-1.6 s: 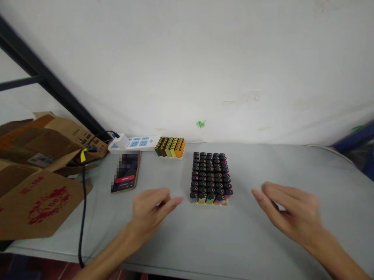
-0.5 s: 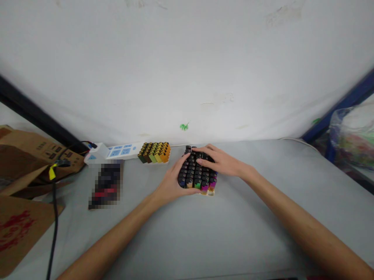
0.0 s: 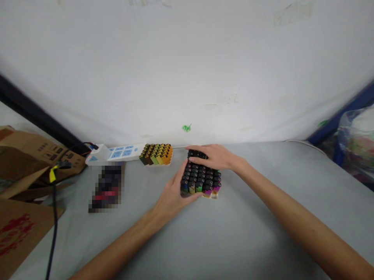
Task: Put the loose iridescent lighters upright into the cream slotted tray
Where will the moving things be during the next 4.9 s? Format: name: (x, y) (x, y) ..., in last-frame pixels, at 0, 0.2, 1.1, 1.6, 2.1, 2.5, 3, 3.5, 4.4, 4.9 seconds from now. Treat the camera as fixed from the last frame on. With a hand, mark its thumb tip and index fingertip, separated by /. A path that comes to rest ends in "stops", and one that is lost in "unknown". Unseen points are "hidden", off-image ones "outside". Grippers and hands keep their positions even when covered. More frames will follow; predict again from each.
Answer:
cream slotted tray: (200, 158) (202, 158) (231, 167) (232, 168) (248, 169) (248, 177) (244, 177) (256, 171) (261, 166) (262, 166)
cream slotted tray: (200, 184) (201, 184) (192, 181) stops
bunch of iridescent lighters: (199, 155) (202, 155) (231, 161) (230, 162) (251, 162) (258, 170) (255, 174) (266, 175) (270, 176) (272, 174)
bunch of iridescent lighters: (200, 179) (202, 180) (192, 174) stops
left hand: (200, 192)/(187, 158) (201, 195)/(187, 160) (192, 192)/(182, 155) (184, 180)/(176, 151) (192, 194)/(201, 181) (261, 201)/(248, 162) (256, 196)/(244, 158) (266, 194)/(263, 151) (266, 186)/(269, 156) (269, 184)/(273, 155)
right hand: (189, 160)/(185, 149) (193, 158)/(190, 148) (221, 170)/(218, 150) (219, 170)/(220, 155) (234, 157)/(236, 152) (239, 156)/(240, 162) (241, 158)/(237, 152) (254, 155)/(246, 158) (262, 158)/(256, 162) (261, 158)/(252, 155)

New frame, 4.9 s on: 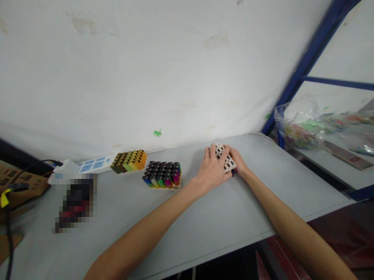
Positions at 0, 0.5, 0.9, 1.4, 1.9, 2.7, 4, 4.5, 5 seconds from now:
cream slotted tray: (224, 158) (223, 161) (221, 164) (219, 164) (218, 166) (214, 167) (206, 176) stops
bunch of iridescent lighters: (232, 163) (232, 162) (231, 161) (230, 164) (230, 163) (228, 166) (231, 175) (232, 175) (236, 167)
left hand: (230, 171)/(229, 147) (231, 171)/(226, 149) (234, 175)/(221, 153) (234, 178)/(219, 153) (236, 182)/(220, 156) (224, 178)/(218, 158) (215, 189)/(211, 163) (216, 189)/(211, 162) (219, 192)/(208, 159)
right hand: (223, 151)/(218, 150) (224, 147)/(216, 151) (225, 148)/(219, 152) (225, 149)/(220, 152) (227, 149)/(222, 152) (227, 149)/(222, 153) (225, 150)/(222, 154) (224, 150)/(222, 153) (208, 177)/(199, 165)

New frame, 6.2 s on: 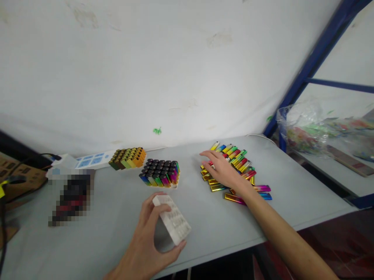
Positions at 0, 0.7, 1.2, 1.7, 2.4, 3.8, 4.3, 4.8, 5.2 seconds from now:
cream slotted tray: (172, 219) (125, 196) (127, 185) stops
cream slotted tray: (161, 176) (158, 175) (175, 179) (187, 176) (221, 165) stops
bunch of iridescent lighters: (233, 171) (246, 174) stops
bunch of iridescent lighters: (161, 171) (155, 169) (173, 169) (195, 169) (230, 161) stops
left hand: (175, 234)/(170, 211) (123, 224)/(122, 200) (140, 202)/(131, 177) (198, 186)/(184, 155) (230, 177)/(224, 145) stops
right hand: (203, 162)/(198, 156) (139, 185)/(144, 165) (158, 171)/(165, 160) (184, 153)/(187, 155) (222, 143)/(219, 147) (226, 146)/(223, 149) (233, 146)/(229, 148) (233, 146)/(230, 149) (233, 144)/(233, 149)

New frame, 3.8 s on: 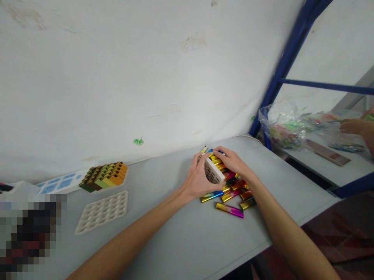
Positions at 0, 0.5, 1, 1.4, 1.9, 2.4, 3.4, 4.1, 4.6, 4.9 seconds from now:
cream slotted tray: (214, 172) (213, 172) (212, 172) (211, 171) (210, 171) (206, 171) stops
bunch of iridescent lighters: (233, 191) (233, 191) (233, 191) (233, 191) (233, 191) (233, 191) (231, 179) stops
left hand: (223, 184)/(213, 154) (222, 184)/(212, 154) (221, 184)/(212, 153) (220, 183)/(212, 153) (219, 183)/(211, 153) (216, 183)/(210, 157) (212, 181)/(207, 156) stops
right hand: (213, 152)/(211, 155) (221, 150)/(217, 153) (221, 150)/(218, 153) (220, 149)/(221, 153) (222, 146)/(225, 154) (222, 149)/(221, 153) (218, 149)/(215, 154) (208, 162)/(199, 159) (211, 160)/(204, 162) (207, 162)/(201, 163)

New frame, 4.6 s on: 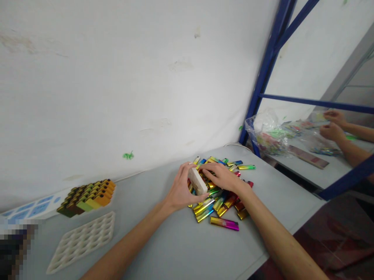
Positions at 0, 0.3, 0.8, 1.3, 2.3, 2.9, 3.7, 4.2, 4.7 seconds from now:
cream slotted tray: (82, 241) (82, 241) (82, 241) (82, 241) (82, 241) (82, 241) (133, 210) (145, 199) (150, 204)
cream slotted tray: (197, 182) (199, 182) (197, 182) (196, 184) (149, 212) (129, 267) (140, 234) (150, 221) (154, 227)
blue-gold iridescent lighter: hidden hidden hidden hidden (187, 208) (187, 208) (187, 208) (184, 207) (150, 185)
left hand: (206, 194)/(198, 168) (208, 193)/(199, 168) (206, 193)/(199, 169) (205, 195)/(198, 169) (164, 217)/(153, 210) outside/(127, 272) (148, 243)/(148, 214) (159, 232)/(155, 204) (164, 242)/(155, 209)
right hand: (203, 171)/(197, 174) (200, 174)/(194, 176) (197, 177)/(194, 180) (197, 173)/(198, 178) (199, 173)/(199, 176) (196, 178)/(197, 182) (192, 186)/(191, 185) (179, 215)/(179, 213) (148, 188)/(145, 184)

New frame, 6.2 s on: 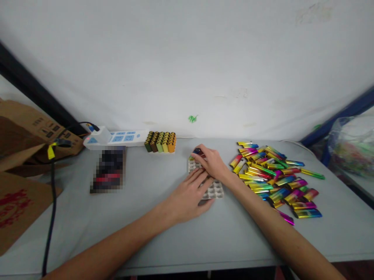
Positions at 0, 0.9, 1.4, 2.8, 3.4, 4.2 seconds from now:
red-gold iridescent lighter: (236, 161) (236, 161) (231, 159) (211, 163) (215, 162) (217, 159)
right hand: (191, 155)/(193, 154) (226, 160)/(224, 152) (227, 166)/(225, 155) (213, 166)/(211, 149) (217, 164)/(212, 152) (218, 158)/(214, 147)

